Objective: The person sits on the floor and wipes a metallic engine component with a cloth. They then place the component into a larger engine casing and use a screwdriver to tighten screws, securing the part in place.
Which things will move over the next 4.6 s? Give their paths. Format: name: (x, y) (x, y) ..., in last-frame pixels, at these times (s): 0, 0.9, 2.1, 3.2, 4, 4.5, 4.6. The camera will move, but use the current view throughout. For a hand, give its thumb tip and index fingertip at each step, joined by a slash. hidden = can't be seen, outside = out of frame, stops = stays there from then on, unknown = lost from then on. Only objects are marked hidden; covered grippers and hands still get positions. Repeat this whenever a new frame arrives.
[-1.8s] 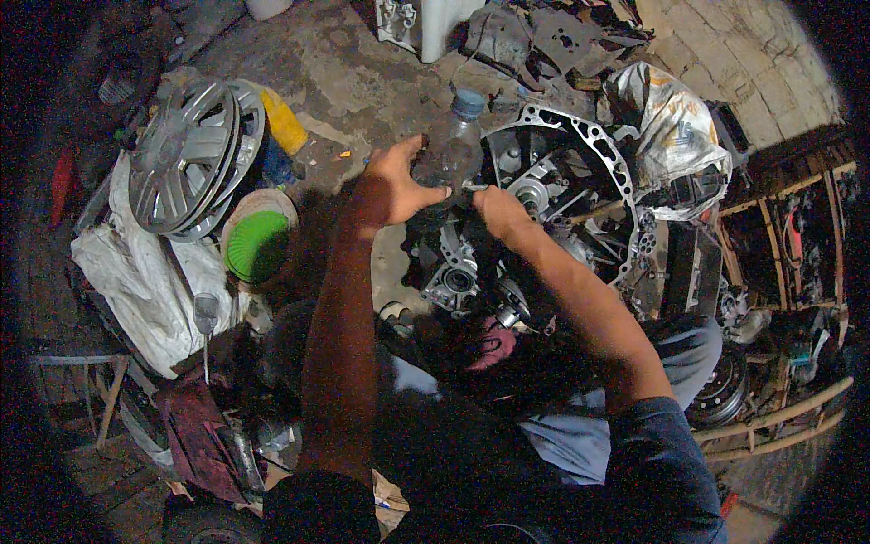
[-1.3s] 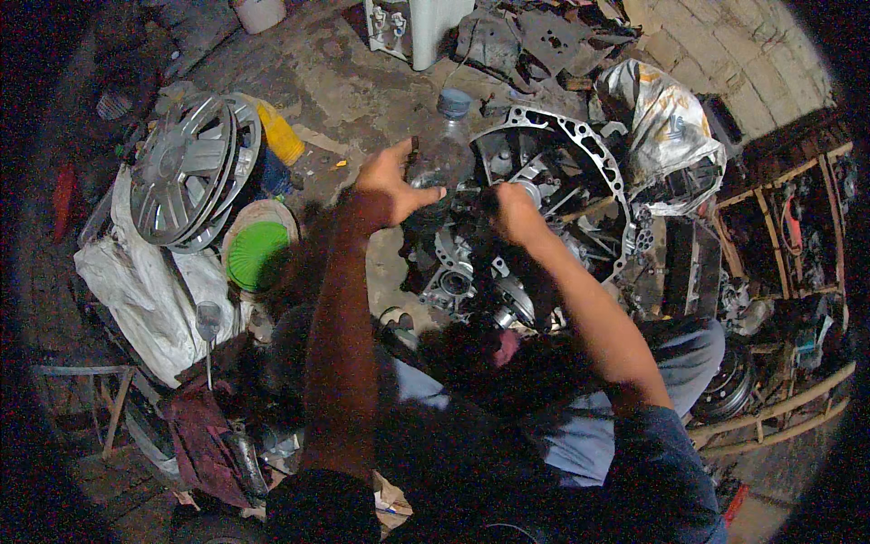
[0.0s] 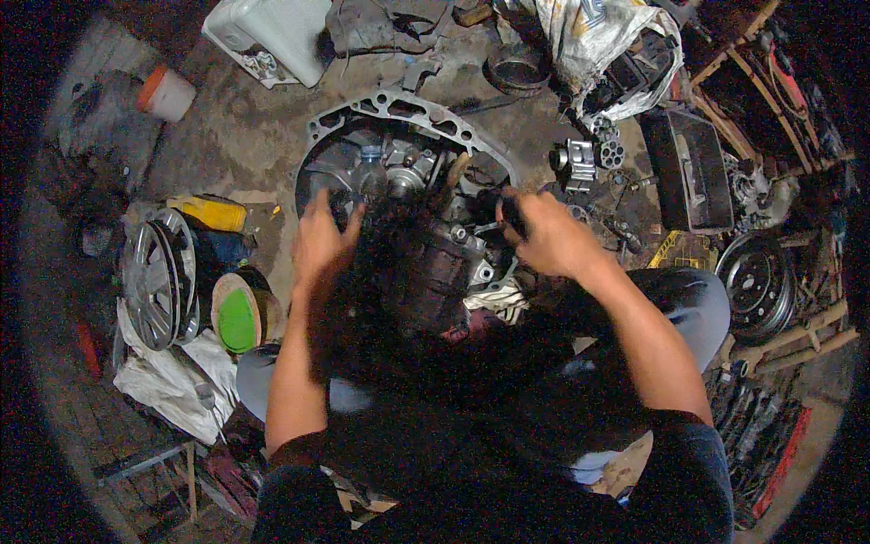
silver metal compressor body: (435, 276) (447, 279) (451, 278) (447, 277) (452, 284) stops
left hand: (366, 216)/(333, 195) (442, 246)/(437, 215) (441, 244)/(436, 212) (440, 242)/(425, 205) (441, 249)/(436, 215) stops
right hand: (512, 231)/(504, 218) (505, 265)/(488, 244) (488, 247)/(495, 232) (493, 242)/(493, 238) (495, 226)/(498, 227) (494, 224)/(490, 229) (496, 227)/(489, 230)

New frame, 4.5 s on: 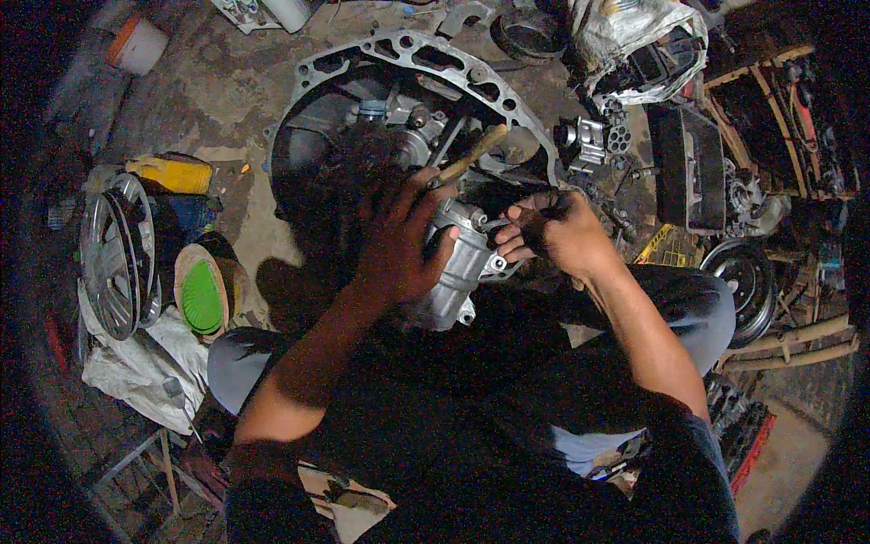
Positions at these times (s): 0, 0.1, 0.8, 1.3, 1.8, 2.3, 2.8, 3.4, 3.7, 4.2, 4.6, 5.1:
small wire bristle brush: (500, 222) (500, 223) (493, 231) (492, 234) (489, 219) (502, 200) (493, 228) (490, 218) (489, 212) (525, 179) (503, 207) (499, 228)
right hand: (517, 209)/(509, 214) (518, 212)/(507, 214) (499, 238)/(511, 233) (510, 255)/(496, 228) (500, 239)/(493, 218) (519, 203)/(520, 188) (503, 255)/(498, 223) (505, 251)/(490, 210) (499, 228)/(496, 202) (542, 193)/(545, 179) (524, 213)/(518, 199) (517, 251)/(510, 225)

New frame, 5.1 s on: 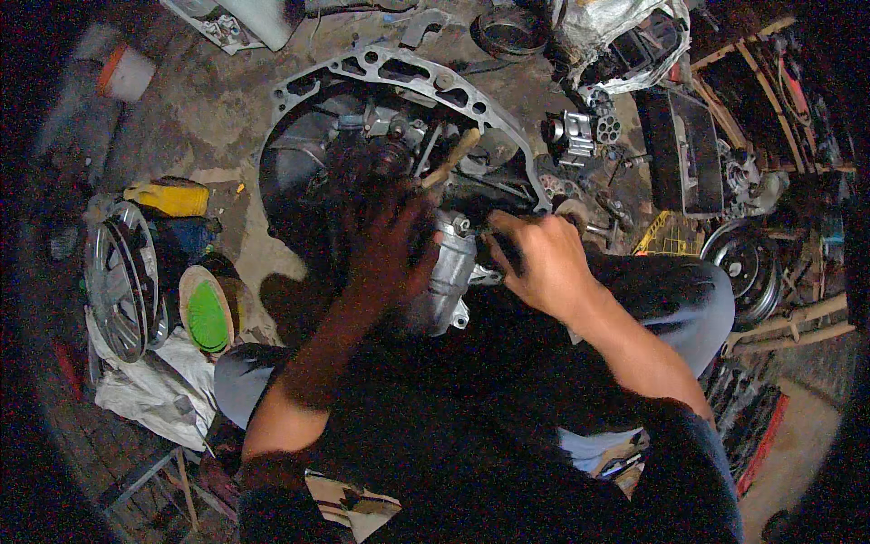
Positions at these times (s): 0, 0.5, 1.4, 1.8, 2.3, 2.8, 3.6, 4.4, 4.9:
small wire bristle brush: (485, 231) (487, 247) (481, 258) (490, 249) (503, 237) (479, 249) (489, 235) hidden hidden
left hand: (435, 240)/(424, 197) (436, 249)/(428, 205) (435, 256)/(428, 216) (436, 249)/(433, 207) (436, 249)/(433, 207) (438, 252)/(435, 210) (438, 252)/(432, 212) (442, 252)/(432, 199) (445, 249)/(433, 198)
right hand: (504, 253)/(496, 227) (485, 270)/(482, 242) (488, 273)/(491, 271) (510, 226)/(516, 206) (500, 245)/(496, 239) (490, 273)/(486, 252) (499, 242)/(494, 234) (482, 231)/(480, 211) (489, 231)/(480, 222)

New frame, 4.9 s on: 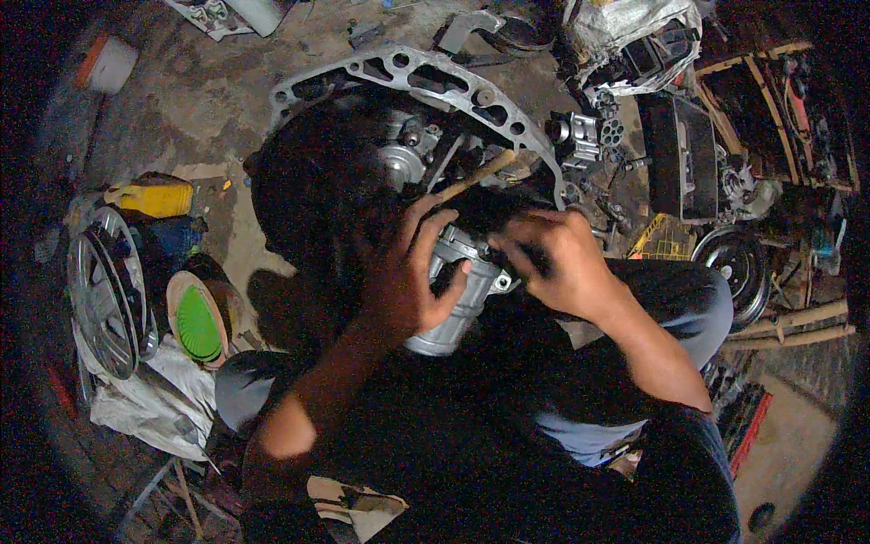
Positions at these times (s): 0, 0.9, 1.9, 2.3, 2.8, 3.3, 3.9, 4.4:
left hand: (461, 266)/(450, 213) (461, 263)/(452, 210) (459, 254)/(450, 207) (460, 253)/(450, 207) stops
right hand: (508, 250)/(500, 240) (513, 255)/(503, 237) (516, 247)/(491, 214) (513, 243)/(497, 217) (520, 229)/(513, 198) (506, 265)/(515, 247) (528, 244)/(540, 244) (506, 283)/(506, 257)

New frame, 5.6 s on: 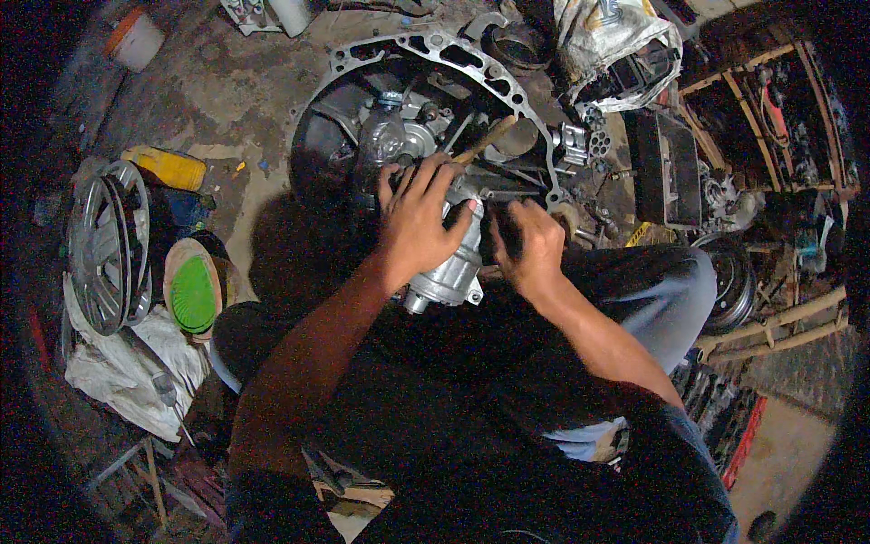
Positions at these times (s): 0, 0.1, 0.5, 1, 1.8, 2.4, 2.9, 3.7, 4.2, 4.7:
clear plastic bottle with blue cap: (381, 141) (381, 141) (381, 141) (381, 141) (342, 130) (469, 331) (483, 349) (459, 354) (396, 313) (335, 170)
small wire bristle brush: (489, 203) (491, 203) (490, 202) (491, 201) (702, 168) (749, 144) (738, 125) (712, 113) (707, 112) (633, 116)
left hand: (467, 205)/(456, 166) (466, 206)/(454, 166) (468, 207)/(455, 163) (468, 205)/(455, 164) (369, 138)/(320, 116) (460, 268)/(426, 264) (477, 256)/(464, 260) (465, 259)/(445, 248) (423, 237)/(354, 204) (363, 166)/(319, 120)
right hand: (500, 220)/(508, 218) (500, 226)/(507, 216) (497, 227)/(504, 211) (504, 229)/(510, 207) (698, 163)/(696, 162) (762, 153)/(745, 152) (747, 137)/(727, 140) (725, 120)/(705, 129) (722, 113)/(702, 123) (651, 118)/(644, 123)

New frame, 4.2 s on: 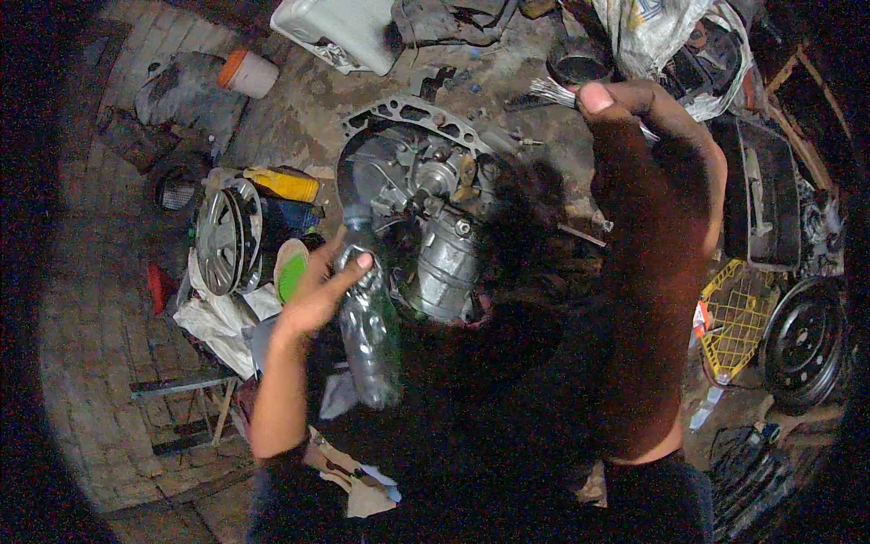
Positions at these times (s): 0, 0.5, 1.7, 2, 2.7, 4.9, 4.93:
clear plastic bottle with blue cap: (367, 313) (365, 205) (393, 204) (397, 183) stops
small wire bristle brush: (564, 95) (560, 129) hidden hidden hidden hidden hidden
left hand: (374, 262)/(357, 234) (382, 203)/(358, 166) (409, 168)/(388, 145) (432, 215)/(433, 191) (427, 230)/(435, 194) stops
right hand: (582, 84)/(581, 114) (570, 126)/(588, 132) (485, 196)/(464, 186) (500, 204)/(471, 190) (488, 201)/(470, 193) (514, 234)/(496, 207) (515, 234)/(497, 208)

